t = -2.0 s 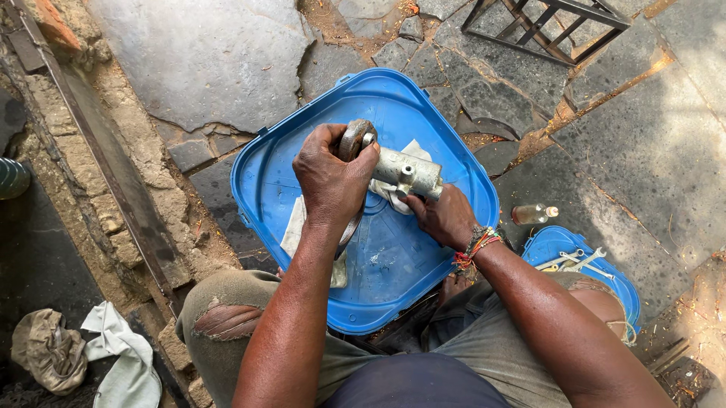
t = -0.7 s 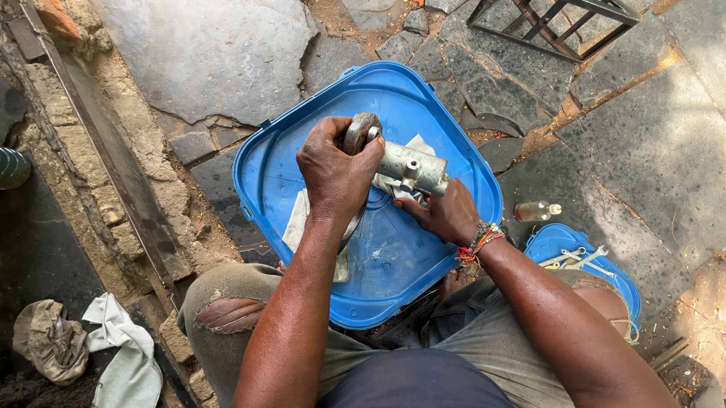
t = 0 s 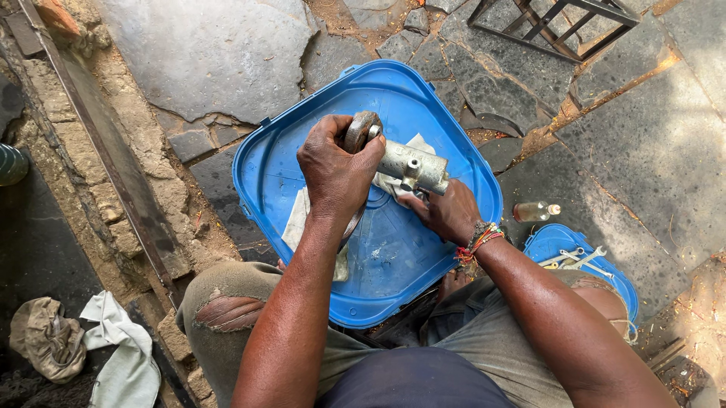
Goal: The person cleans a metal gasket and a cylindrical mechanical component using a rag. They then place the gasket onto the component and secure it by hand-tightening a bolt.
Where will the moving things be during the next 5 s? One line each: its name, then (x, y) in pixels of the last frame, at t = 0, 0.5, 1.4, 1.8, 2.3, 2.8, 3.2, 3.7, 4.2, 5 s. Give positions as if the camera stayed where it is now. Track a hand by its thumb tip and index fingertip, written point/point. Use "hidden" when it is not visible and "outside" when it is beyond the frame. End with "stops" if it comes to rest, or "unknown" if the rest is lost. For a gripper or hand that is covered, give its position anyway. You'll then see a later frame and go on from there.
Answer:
dark metal gasket plate with ring opening: (362, 178) (362, 178) (362, 177) (361, 177) (361, 176) (361, 177) (364, 139) (369, 140) (372, 141) (377, 144)
small dark bolt: hidden hidden hidden hidden hidden (462, 132) (395, 138) (399, 142) stops
off-white rag: (402, 186) (404, 189) (398, 190) (405, 200) stops
left hand: (380, 138)/(357, 127) (379, 138)/(358, 128) (380, 138)/(358, 128) (380, 138)/(358, 129) (381, 138)/(359, 128) (380, 138)/(360, 129) (385, 147)/(362, 131) (391, 151)/(368, 134) (394, 152)/(371, 136) (391, 153)/(373, 137)
right hand: (407, 195)/(419, 194) (410, 193)/(425, 200) (405, 195)/(416, 194) (429, 185)/(442, 165) (422, 191)/(435, 161) (466, 145)/(460, 131) (403, 142)/(401, 132) (407, 146)/(407, 137) stops

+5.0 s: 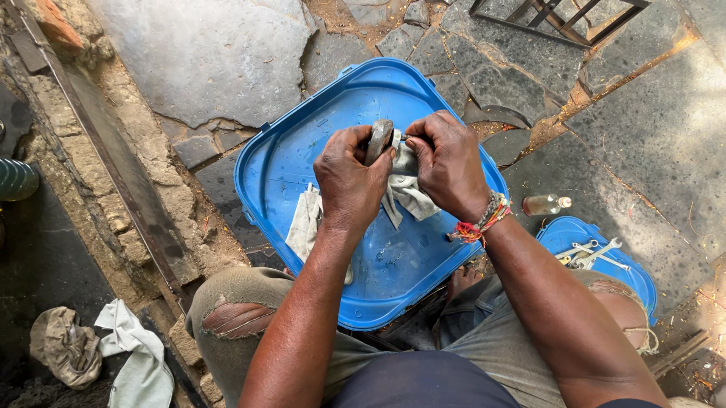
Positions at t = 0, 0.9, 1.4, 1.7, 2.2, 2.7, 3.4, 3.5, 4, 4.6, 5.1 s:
silver metal cylinder: (406, 162) (396, 163) (398, 164) (400, 170) (394, 169) (390, 176) (387, 174) (388, 174) (389, 177) stops
dark metal gasket plate with ring opening: (379, 142) (375, 144) (372, 145) (362, 218) (363, 224) (350, 221) (365, 224) (366, 224) (365, 227) (368, 228) (372, 229)
small dark bolt: (405, 138) (395, 141) (394, 143) (393, 145) (391, 150) (388, 158) hidden hidden hidden hidden hidden
left hand: (393, 150)/(375, 134) (392, 157)/(368, 116) (390, 153)/(368, 117) (388, 167)/(371, 128) (388, 173)/(366, 132) (364, 142)/(367, 135) (377, 150)/(376, 147) (375, 150)/(375, 147) (368, 149)/(374, 146) (370, 151)/(374, 143) (375, 156)/(376, 147)
right hand: (410, 139)/(410, 134) (399, 141)/(402, 138) (399, 142)/(399, 139) (401, 148)/(400, 147) (396, 151)/(395, 150) (395, 155)/(392, 155) (391, 155)/(389, 152) (390, 155)/(388, 151) (394, 159)/(391, 150) (395, 162)/(391, 154) (390, 161)/(393, 157)

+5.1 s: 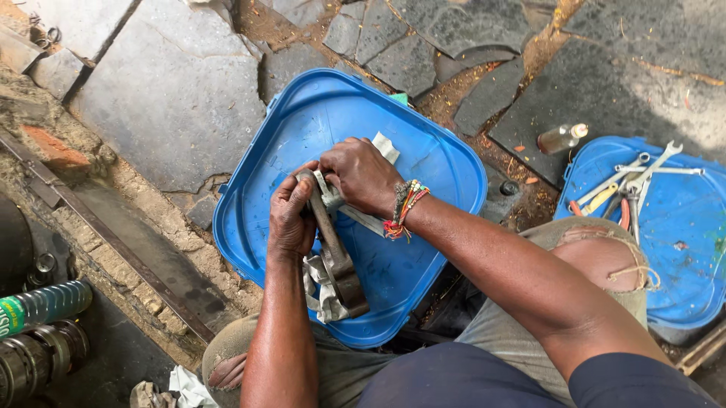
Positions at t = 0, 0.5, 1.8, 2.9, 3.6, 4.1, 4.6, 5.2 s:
silver metal cylinder: (334, 196) (335, 192) (333, 189) (334, 186) (338, 196) (340, 197) (349, 185) (339, 181)
left hand: (305, 181)/(315, 164) (275, 173)/(314, 163) (272, 176)/(305, 163) (273, 175)/(302, 164) (320, 189)/(307, 169) (321, 197)/(314, 177) (319, 188)/(311, 178) (308, 206)/(295, 192)
right hand: (326, 177)/(326, 172) (337, 177)/(321, 148) (334, 174)/(321, 153) (336, 168)/(325, 152) (327, 181)/(316, 166) (331, 179)/(326, 162) (364, 197)/(364, 203) (331, 204)/(323, 233)

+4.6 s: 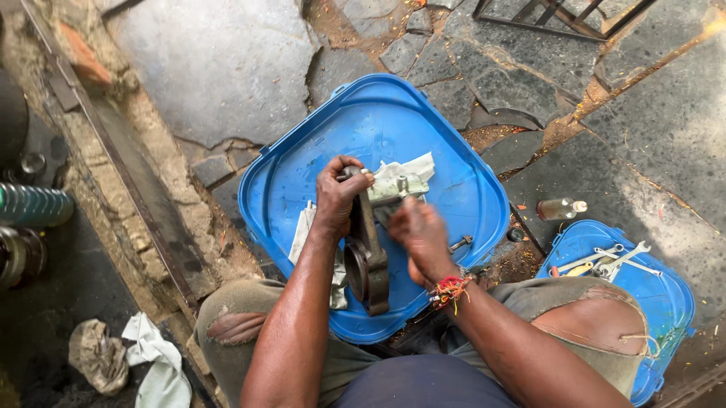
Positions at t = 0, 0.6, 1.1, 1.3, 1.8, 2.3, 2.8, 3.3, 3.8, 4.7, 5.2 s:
silver metal cylinder: (397, 185) (394, 178) (453, 218) (459, 228) (460, 207) (462, 208) (485, 206) (481, 216) (459, 224) (450, 222) (441, 224)
dark metal gasket plate with ring opening: (368, 245) (375, 244) (397, 288) (400, 294) (408, 280) (428, 292) (441, 290) (432, 294) (423, 300) (417, 301) (411, 299)
left hand: (369, 178)/(362, 167) (365, 189)/(356, 172) (375, 203)/(391, 191) (386, 201)/(401, 197) (373, 176)/(405, 187) (410, 221)/(421, 197) (422, 224)/(422, 213) (414, 245)/(412, 226) (393, 237)/(407, 217) (398, 239)/(397, 223) (328, 177)/(323, 155)
right hand: (405, 201)/(396, 208) (377, 196)/(352, 221) (410, 246)/(405, 220) (417, 246)/(414, 227) (425, 235)/(426, 220) (428, 236)/(427, 213) (439, 245)/(434, 228) (442, 252)/(432, 230) (425, 266)/(422, 213) (419, 261)/(416, 227) (411, 266)/(409, 212)

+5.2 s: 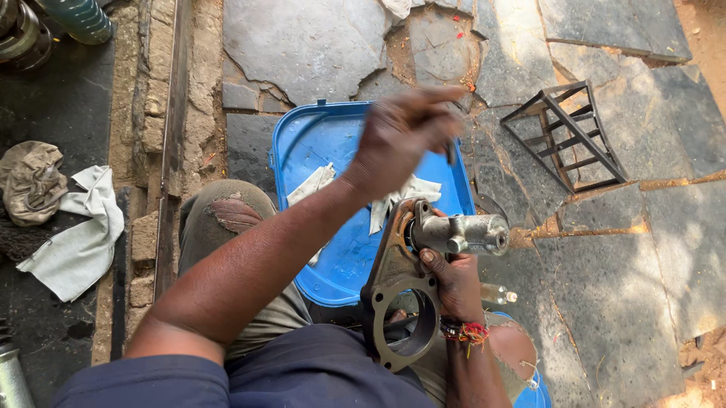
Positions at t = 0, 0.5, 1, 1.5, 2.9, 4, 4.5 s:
small dark bolt: hidden (395, 202) (397, 202) (404, 204) (425, 203) stops
left hand: (447, 137)/(451, 122) (388, 192)/(386, 189) (391, 196)/(391, 195) (398, 201)/(399, 201) (412, 203)/(420, 200) stops

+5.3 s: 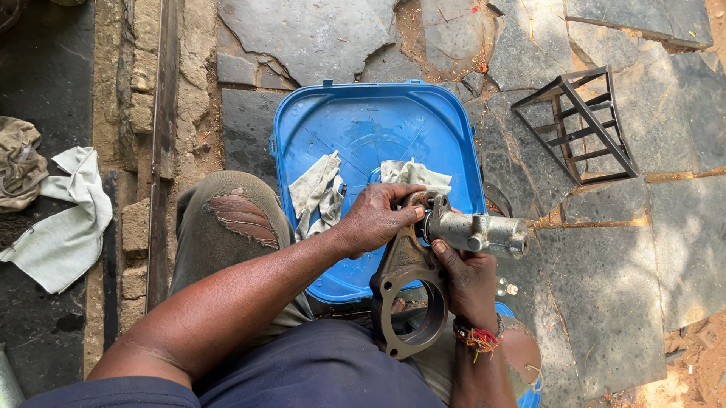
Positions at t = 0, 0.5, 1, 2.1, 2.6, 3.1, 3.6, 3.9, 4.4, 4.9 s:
silver metal cylinder: (478, 232) (475, 237) (461, 237) (428, 217) (422, 219) (396, 220) (382, 206) (394, 222) (426, 230) (448, 237)
dark metal gasket plate with ring opening: (408, 275) (409, 278) (404, 275) (398, 268) (397, 268) (397, 270) (392, 262) (394, 272) (394, 265) (404, 276)
left hand: (421, 213)/(426, 193) (423, 216)/(432, 196) (423, 201)/(426, 196) (403, 189)/(409, 194) (398, 187)/(409, 195) (387, 195)/(402, 193) (380, 194)/(387, 188) (380, 195)/(395, 198) (399, 192)/(411, 196) (417, 202)/(421, 207)
right hand: (438, 245)/(438, 232) (435, 244)/(450, 217) (418, 246)/(448, 209) (431, 246)/(434, 219) (426, 249)/(433, 220) (441, 237)/(437, 217) (474, 226)/(473, 218) (441, 215)/(441, 207) (432, 196)/(438, 192) (441, 211)/(440, 197)

